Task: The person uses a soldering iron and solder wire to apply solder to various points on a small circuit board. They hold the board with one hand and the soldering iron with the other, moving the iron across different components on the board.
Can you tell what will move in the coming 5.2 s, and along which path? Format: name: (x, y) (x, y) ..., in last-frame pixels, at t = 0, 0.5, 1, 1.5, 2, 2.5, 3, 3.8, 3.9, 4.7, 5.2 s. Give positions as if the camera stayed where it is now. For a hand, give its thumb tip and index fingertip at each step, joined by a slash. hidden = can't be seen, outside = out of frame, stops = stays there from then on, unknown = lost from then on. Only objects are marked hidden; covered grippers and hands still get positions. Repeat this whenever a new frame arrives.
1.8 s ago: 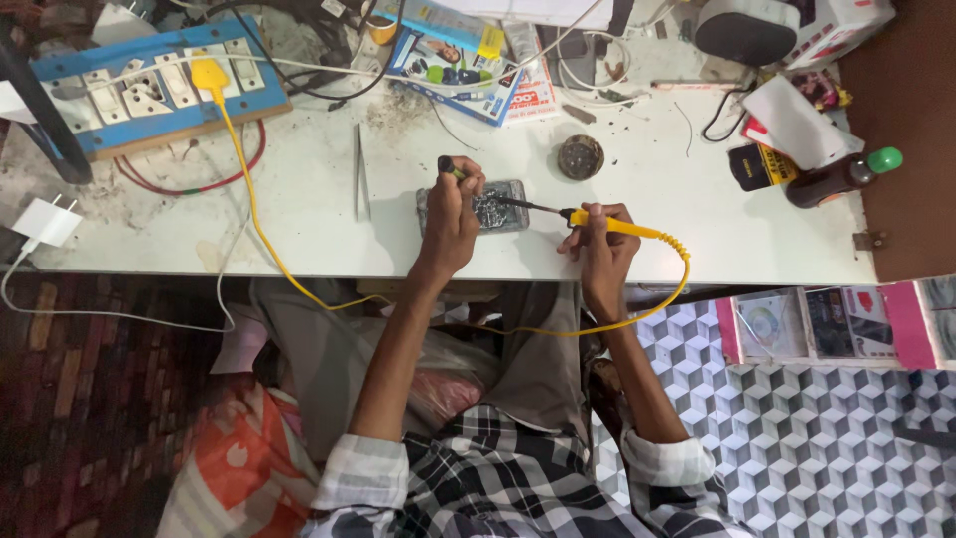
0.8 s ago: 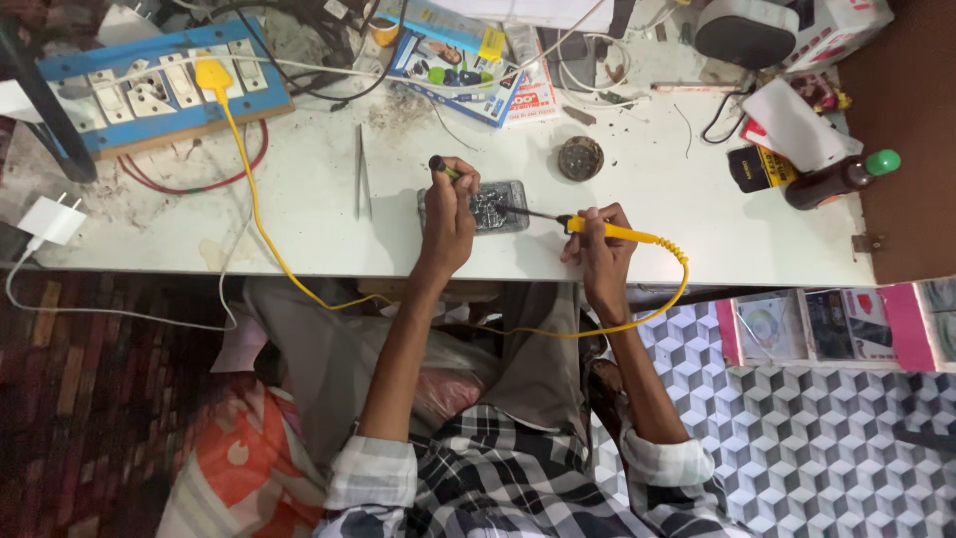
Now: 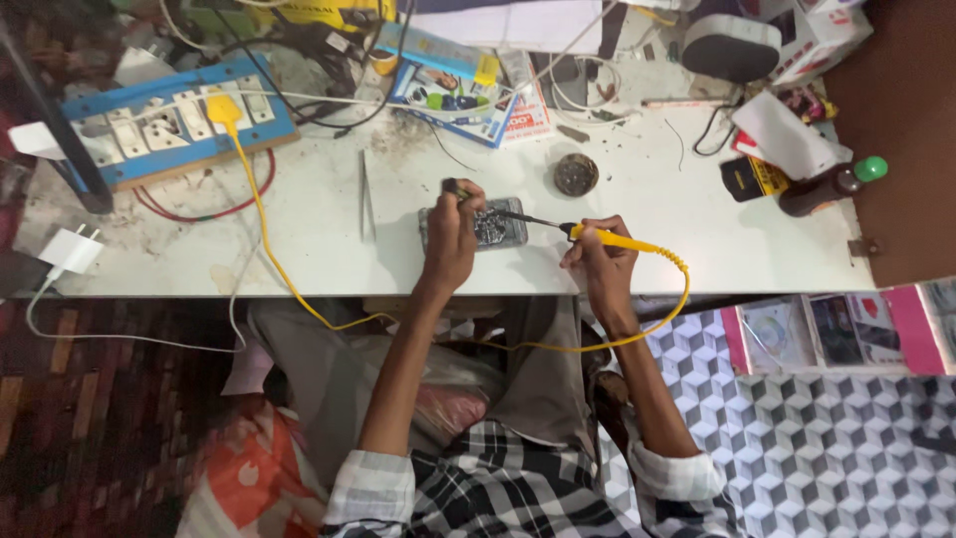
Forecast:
green and black screwdriver: (460, 194) (403, 200) (405, 188) (433, 201) (437, 195) (433, 197) (441, 197) stops
left hand: (474, 194)/(476, 193) (416, 194)/(426, 190) (418, 185)/(429, 182) (443, 199)/(452, 197) (450, 201)/(456, 197) (445, 197)/(454, 191) (453, 199)/(461, 193) (462, 198)/(463, 196) (460, 197)/(464, 195) (463, 199)/(464, 199) (462, 204)/(462, 206)

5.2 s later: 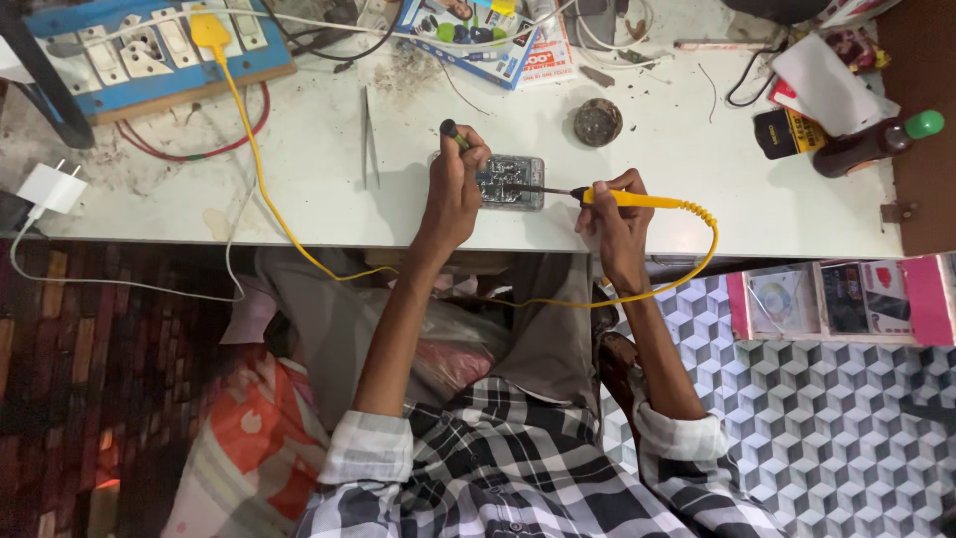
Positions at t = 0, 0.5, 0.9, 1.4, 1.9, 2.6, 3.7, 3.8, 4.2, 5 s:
yellow soldering iron: (606, 197) (607, 196) (606, 193) (604, 192) (610, 191) (626, 173) (622, 185) (622, 188) (626, 176) (621, 171)
green and black screwdriver: (460, 139) (460, 142) (457, 136) (459, 137) (453, 132) (458, 135) (470, 103) (471, 108) (429, 178) (459, 168)
left hand: (477, 147)/(477, 150) (474, 148)/(477, 146) (468, 148)/(473, 142) (473, 148)/(474, 143) (470, 141)/(477, 128) (474, 142)/(478, 133) (480, 121)/(487, 104) (482, 121)/(489, 105) (463, 191)/(453, 165) (467, 230)/(447, 157)
right hand: (601, 183)/(606, 196) (603, 183)/(607, 195) (602, 182)/(608, 192) (600, 181)/(606, 192) (601, 180)/(607, 189) (616, 176)/(621, 166) (614, 191)/(627, 174) (618, 188)/(626, 176) (624, 171)/(615, 170) (610, 175)/(617, 159)

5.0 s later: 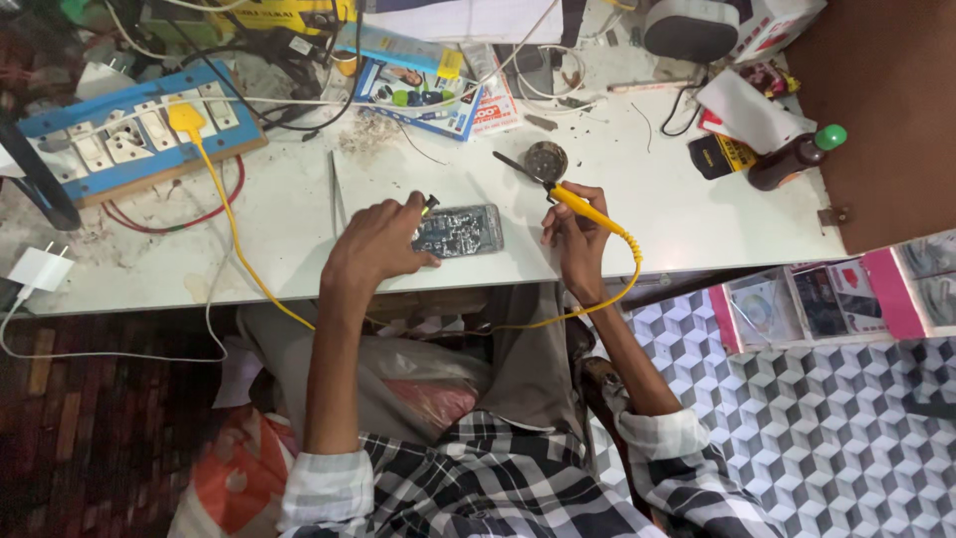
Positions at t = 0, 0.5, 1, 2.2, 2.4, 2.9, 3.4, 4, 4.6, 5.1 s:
yellow soldering iron: (569, 200) (566, 206) (567, 213) (566, 218) (565, 221) (566, 220) (564, 218) stops
green and black screwdriver: (423, 211) (422, 190) (391, 192) (419, 207) stops
left hand: (435, 266)/(412, 202) (428, 202)/(421, 190) (404, 186)/(419, 196) (429, 203)/(434, 209) (422, 201)/(431, 207) (423, 202)/(429, 211) stops
right hand: (559, 204)/(564, 189) (569, 201)/(559, 202) (567, 203)/(565, 211) (563, 204)/(566, 217) (562, 207)/(566, 221) (564, 205)/(566, 218) (562, 204)/(564, 219) (559, 205)/(564, 218) (547, 206)/(545, 211) (556, 206)/(550, 214)

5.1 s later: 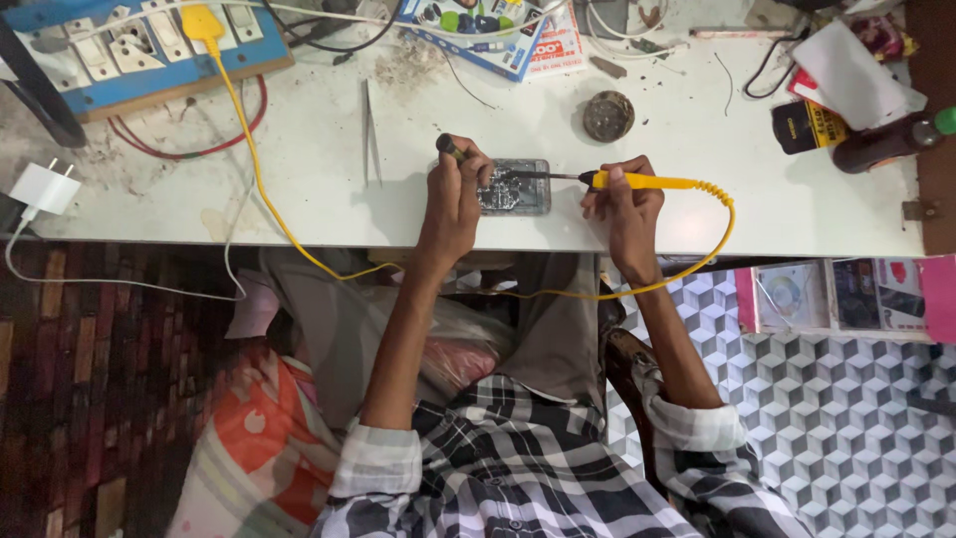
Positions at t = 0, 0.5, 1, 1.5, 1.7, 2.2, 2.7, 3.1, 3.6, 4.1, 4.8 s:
green and black screwdriver: (456, 152) (450, 144) (450, 154) (439, 130) (422, 131) (432, 140) (441, 134) (438, 135) (436, 133) (430, 131) (430, 128)
left hand: (476, 156)/(476, 161) (471, 147)/(471, 154) (465, 152)/(472, 163) (456, 132)/(461, 130) (444, 132)/(453, 130) (452, 139)/(456, 142) (453, 137)/(455, 145) (457, 141)/(459, 139) (460, 132)/(457, 142) (452, 132)/(454, 139) (452, 129)/(451, 135)

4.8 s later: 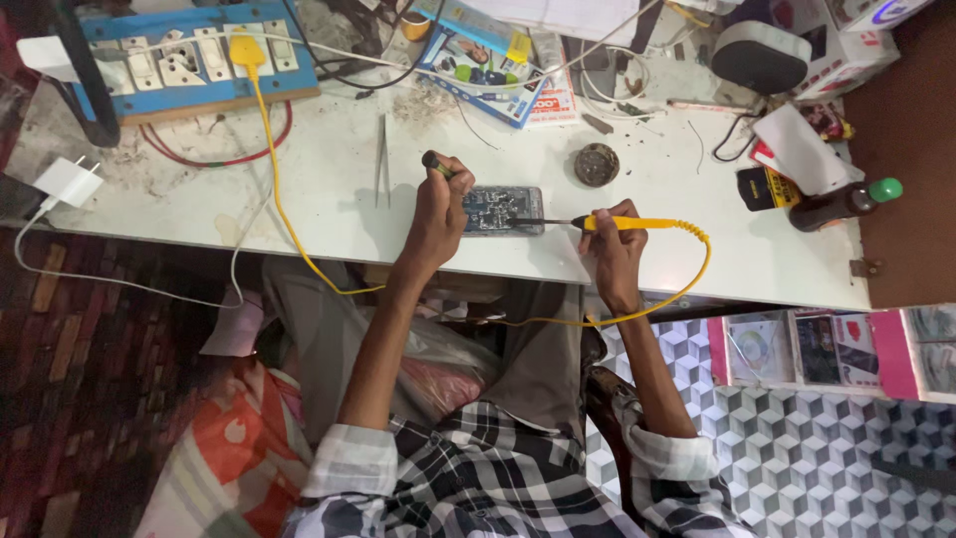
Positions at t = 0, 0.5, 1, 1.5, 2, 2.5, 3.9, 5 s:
green and black screwdriver: (442, 169) (444, 169) (442, 169) (439, 168) (457, 165) stops

